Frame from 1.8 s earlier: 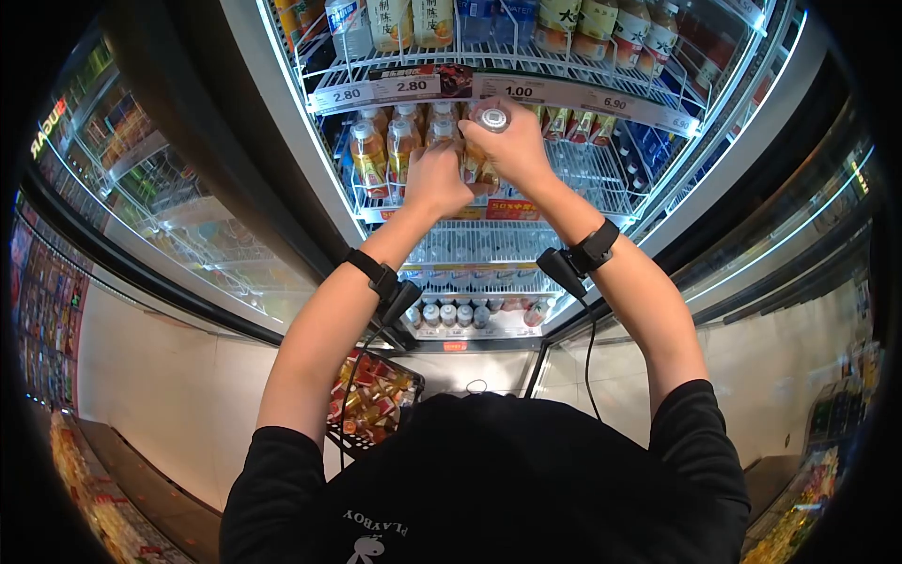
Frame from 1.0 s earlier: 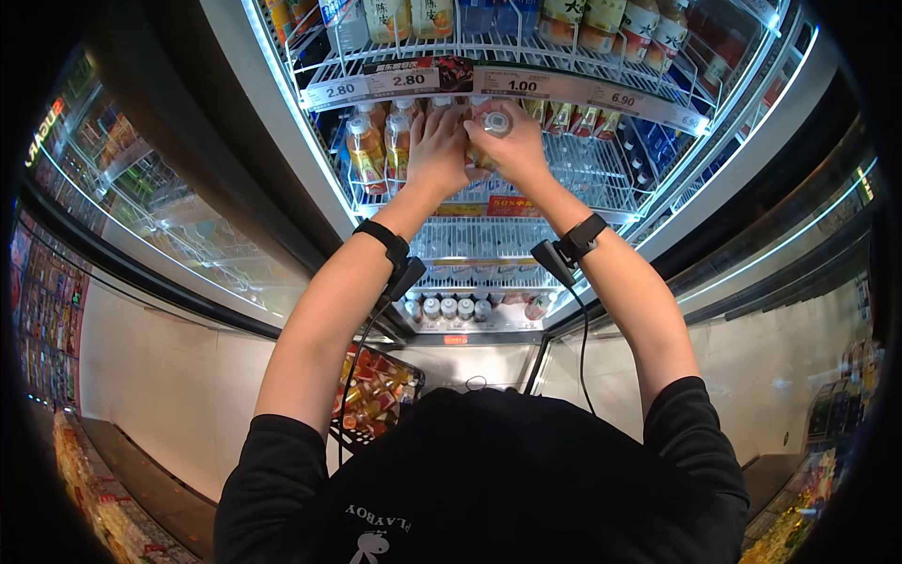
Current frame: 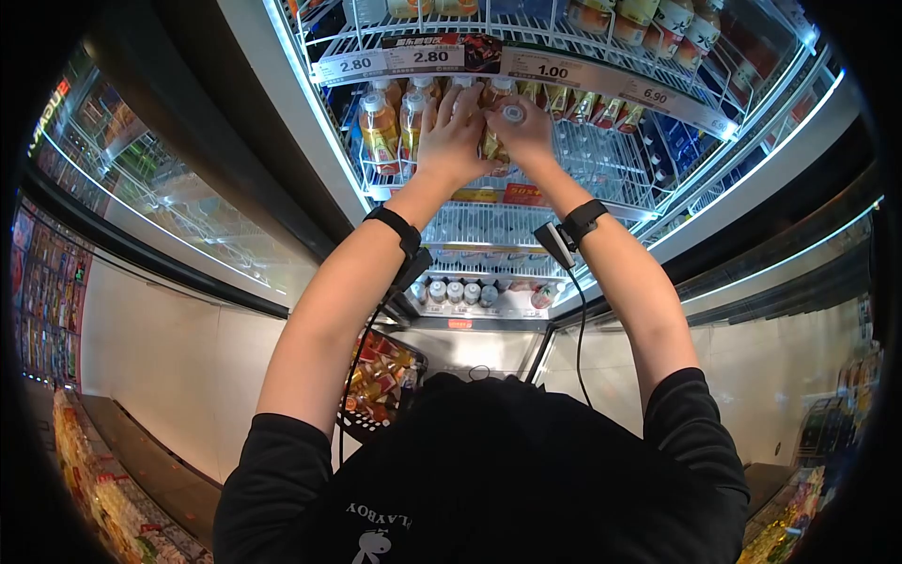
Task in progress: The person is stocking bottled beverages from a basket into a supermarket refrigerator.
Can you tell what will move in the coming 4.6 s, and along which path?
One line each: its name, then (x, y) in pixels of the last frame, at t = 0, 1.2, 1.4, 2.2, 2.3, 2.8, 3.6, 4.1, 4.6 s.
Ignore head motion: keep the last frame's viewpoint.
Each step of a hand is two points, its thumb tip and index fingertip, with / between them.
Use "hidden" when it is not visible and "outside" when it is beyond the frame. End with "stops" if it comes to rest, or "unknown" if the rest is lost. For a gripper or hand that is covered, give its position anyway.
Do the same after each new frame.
left hand: (493, 162)/(485, 114) (495, 148)/(498, 90) (492, 144)/(505, 95) (490, 141)/(507, 94) (491, 142)/(509, 94) (499, 224)/(500, 215) (446, 310)/(445, 303) (411, 360)/(407, 353) (380, 396)/(375, 393)
right hand: (488, 115)/(497, 110) (492, 121)/(516, 87) (494, 125)/(509, 88) (494, 129)/(514, 89) (501, 134)/(524, 95) (554, 188)/(561, 158) (521, 257)/(517, 246) (472, 288)/(467, 282) (443, 321)/(439, 316)

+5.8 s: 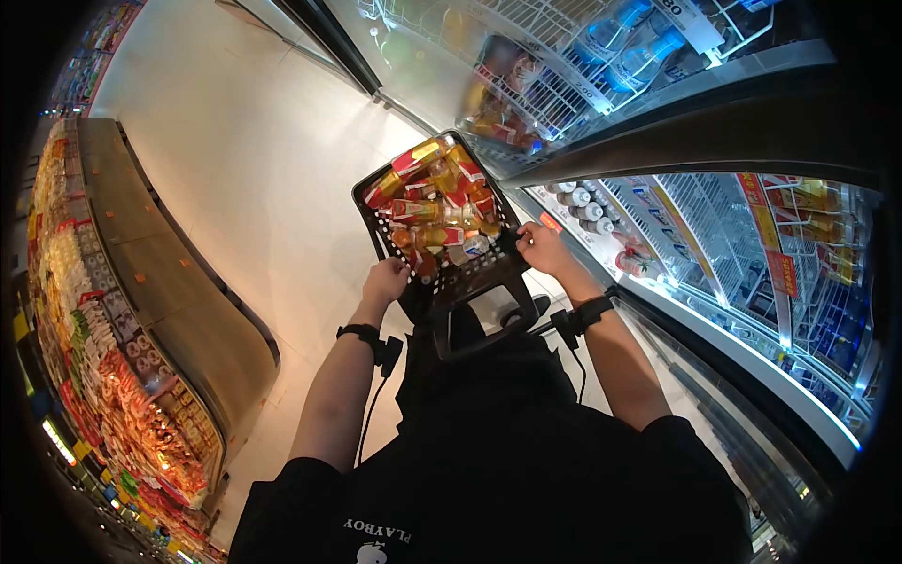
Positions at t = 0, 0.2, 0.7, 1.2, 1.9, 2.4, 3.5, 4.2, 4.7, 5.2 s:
gold and red labeled drink bottle: (420, 211) (420, 211) (420, 211) (420, 211) (420, 211) (420, 215) (424, 222) (438, 242) (459, 246) (483, 246)
left hand: (407, 269)/(401, 268) (403, 262)/(399, 263) (383, 233)/(385, 237) (392, 215)/(390, 219) (391, 205)/(389, 216) (391, 197)/(389, 217) (399, 198)/(397, 214) (405, 219)/(412, 232) (418, 225)/(426, 241) (432, 226)/(448, 235)
right hand: (519, 244)/(520, 234) (506, 238)/(508, 229) (489, 219)/(486, 222) (467, 215)/(467, 219) (449, 204)/(452, 212) (443, 200)/(449, 212) (445, 206)/(440, 214) (460, 229)/(456, 238) (487, 228)/(479, 237) (520, 225)/(509, 231)

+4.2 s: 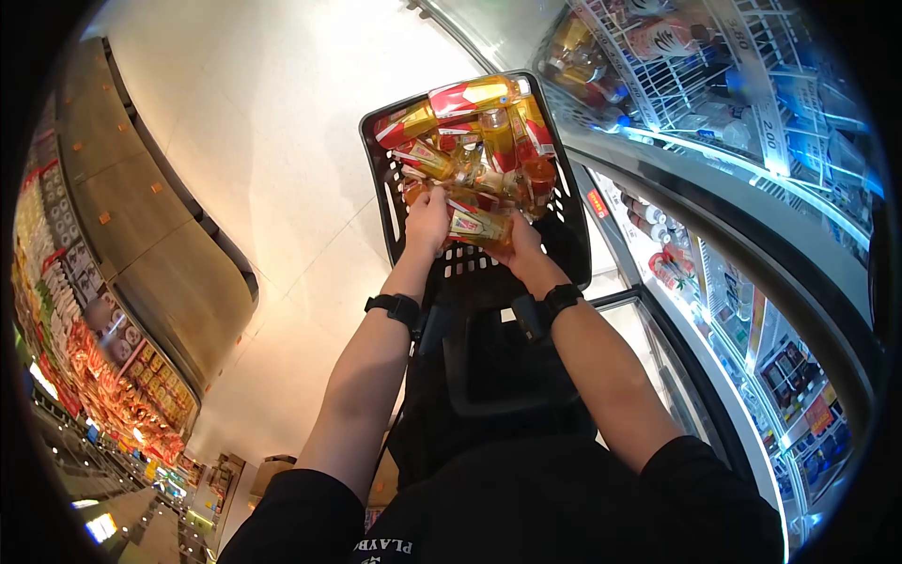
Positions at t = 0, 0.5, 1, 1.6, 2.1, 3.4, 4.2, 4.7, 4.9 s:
gold and red labeled drink bottle: (476, 226) (514, 255) (568, 302) (688, 408) (732, 519) hidden hidden hidden hidden
left hand: (439, 189)/(444, 205) (465, 221)/(469, 239) (502, 258)/(519, 265) (669, 367)/(677, 346) (739, 519)/(747, 497) outside outside unknown
right hand: (509, 214)/(499, 219) (558, 239)/(540, 242) (632, 294)/(614, 295) (749, 413)/(727, 412) (768, 514)/(757, 508) unknown

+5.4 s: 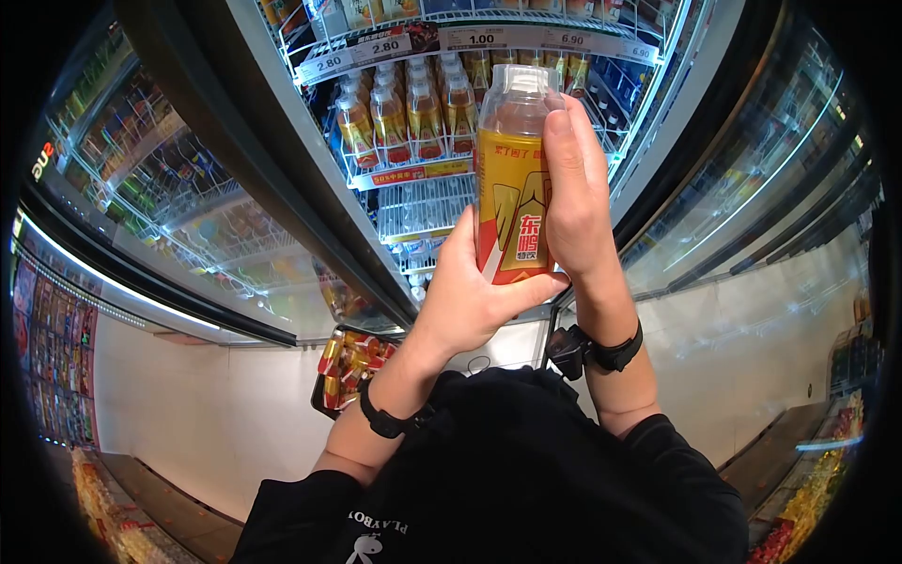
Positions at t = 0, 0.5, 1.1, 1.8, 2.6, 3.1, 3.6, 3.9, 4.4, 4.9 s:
gold and red labeled drink bottle: (517, 180) (530, 189) (534, 188) (532, 189) (537, 185) (520, 165) (514, 158) (528, 144) (541, 125) (535, 121)
left hand: (560, 281)/(528, 211) (567, 288)/(541, 226) (567, 278)/(544, 228) (562, 273)/(539, 240) (570, 274)/(544, 232) (556, 256)/(534, 214) (548, 242)/(518, 188) (559, 228)/(528, 171) (563, 198)/(535, 141) (555, 180)/(523, 135)
right hand: (555, 111)/(520, 99) (590, 113)/(521, 111) (548, 123)/(514, 127) (589, 122)/(503, 133) (595, 114)/(509, 126) (577, 96)/(492, 110) (571, 70)/(488, 85) (546, 53)/(509, 67) (527, 63)/(527, 64) (517, 73)/(526, 76)

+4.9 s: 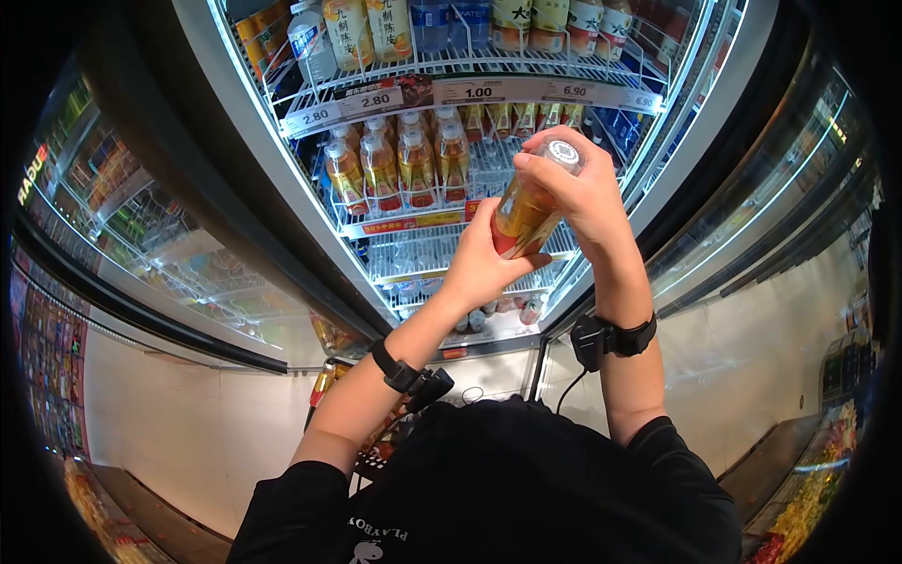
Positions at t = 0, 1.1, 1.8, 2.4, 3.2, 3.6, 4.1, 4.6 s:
gold and red labeled drink bottle: (533, 202) (513, 152) (498, 143) (496, 147) (492, 150) stops
left hand: (550, 259)/(519, 207) (508, 187)/(496, 141) (496, 173)/(485, 129) (487, 165)/(482, 121) (491, 170)/(482, 116) (490, 178)/(480, 123) (489, 177)/(473, 137) (488, 175)/(473, 133)
right hand: (519, 159)/(528, 155) (498, 115)/(507, 110) (484, 123)/(494, 113) (480, 133)/(490, 119) (482, 135)/(491, 127) (478, 138)/(486, 132) stops

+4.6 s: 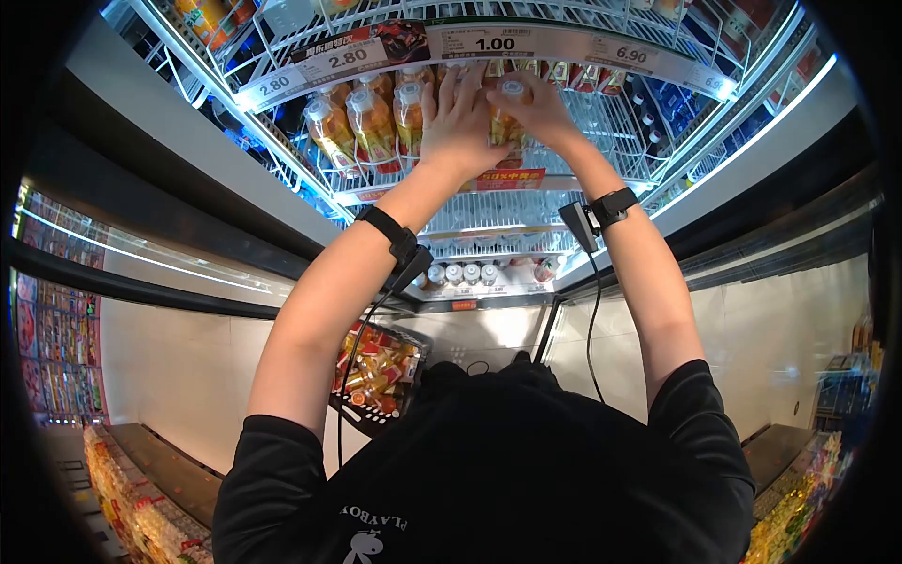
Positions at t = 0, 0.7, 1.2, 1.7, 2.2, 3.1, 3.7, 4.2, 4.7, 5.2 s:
gold and red labeled drink bottle: (509, 120) (509, 123) (509, 125) (510, 124) (508, 119) (505, 109) (505, 99) (502, 95) stops
left hand: (507, 144)/(489, 90) (490, 171)/(488, 116) (495, 139)/(508, 93) (501, 133)/(509, 95) (500, 119)/(509, 84) (499, 85)/(506, 58) (499, 76)/(504, 40) (507, 70)/(514, 31) (500, 61)/(502, 29) (493, 63)/(493, 36)
right hand: (489, 97)/(502, 82) (537, 141)/(545, 92) (524, 132)/(517, 86) (522, 138)/(519, 93) (517, 125)/(516, 84) (511, 104)/(513, 59) (513, 97)/(509, 64) (504, 80)/(505, 58) (497, 73)/(498, 51) (499, 55)/(498, 30)

